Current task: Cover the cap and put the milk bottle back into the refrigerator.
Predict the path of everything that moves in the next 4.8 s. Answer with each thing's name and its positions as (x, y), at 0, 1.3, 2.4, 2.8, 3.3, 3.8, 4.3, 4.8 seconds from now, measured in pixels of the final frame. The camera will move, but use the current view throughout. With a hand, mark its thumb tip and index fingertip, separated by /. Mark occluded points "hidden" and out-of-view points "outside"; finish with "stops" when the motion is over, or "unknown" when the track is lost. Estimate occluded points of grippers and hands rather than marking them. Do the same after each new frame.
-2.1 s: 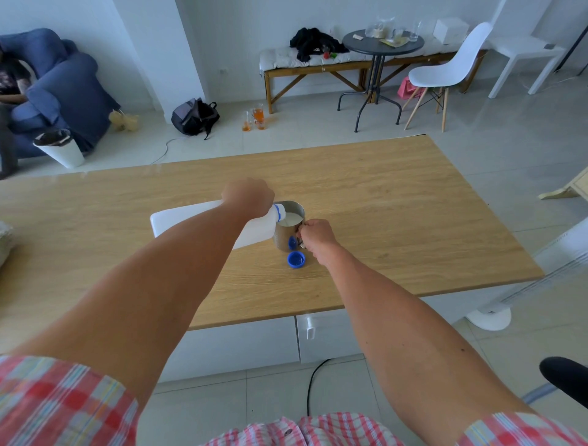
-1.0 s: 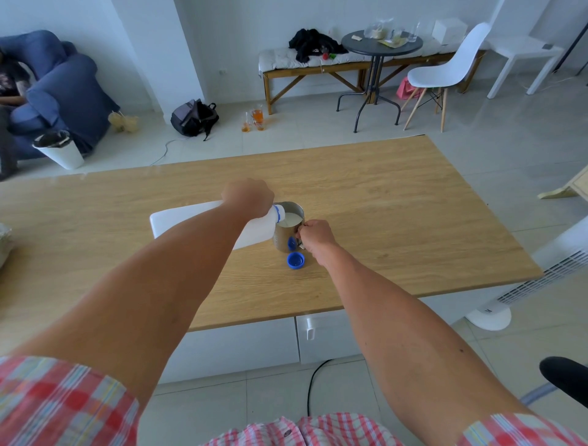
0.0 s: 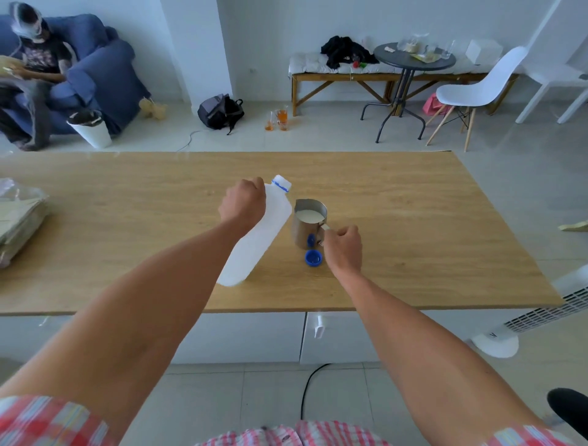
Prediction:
white plastic milk bottle: (254, 235) (248, 222) (249, 224) (250, 223) (248, 223) (248, 223) (240, 224) (206, 237)
blue bottle cap: (313, 258) (274, 185) (240, 177) (242, 176) (237, 174) (242, 178) (234, 169) (181, 183)
left hand: (250, 182)/(253, 202) (225, 204)/(229, 219) (225, 205)/(226, 219) (225, 205)/(228, 219) (219, 203)/(230, 217) (224, 206)/(230, 220) (214, 203)/(209, 216) (163, 209)/(171, 237)
right hand: (330, 233)/(334, 236) (267, 199)/(276, 185) (232, 174)/(251, 165) (226, 177)/(258, 176) (227, 169)/(256, 181) (249, 167)/(266, 177) (272, 227)/(259, 239) (242, 236)/(227, 254)

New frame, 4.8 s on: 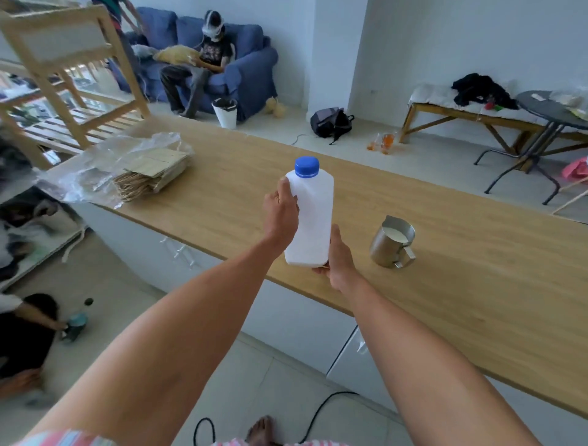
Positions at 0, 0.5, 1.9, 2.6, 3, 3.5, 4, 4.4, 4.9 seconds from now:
white plastic milk bottle: (309, 215) (189, 264) hidden hidden hidden hidden hidden hidden hidden
blue bottle cap: (307, 166) (161, 210) hidden hidden hidden hidden hidden hidden hidden
left hand: (286, 182)/(284, 205) (145, 233)/(175, 260) unknown
right hand: (331, 228)/(311, 239) (223, 257)/(208, 275) unknown

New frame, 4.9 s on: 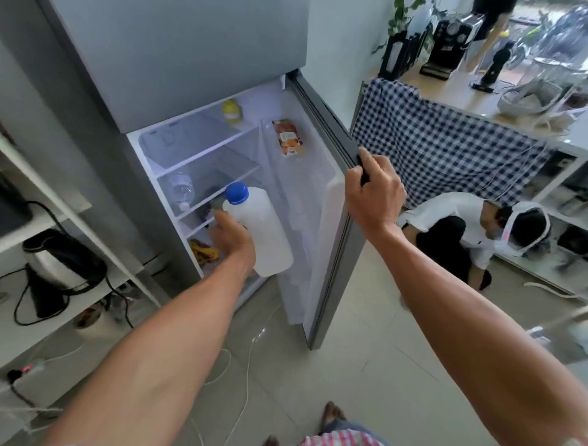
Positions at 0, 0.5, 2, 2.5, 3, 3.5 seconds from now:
white plastic milk bottle: (258, 231) (311, 222) (314, 241) hidden hidden hidden
blue bottle cap: (236, 192) (281, 204) (316, 208) hidden hidden hidden
gray lower refrigerator door: (317, 216) (333, 205) (321, 214) (276, 223) (256, 224) (250, 217)
left hand: (223, 212)/(243, 219) (278, 220)/(293, 222) (294, 199)/(291, 191) (210, 193)/(221, 203) (135, 169)/(147, 175) (212, 160)/(181, 144)
right hand: (360, 169)/(360, 150) (411, 150)/(406, 145) (371, 164)/(374, 154) (292, 150)/(290, 135) (256, 142)/(251, 124) (243, 145)/(232, 116)

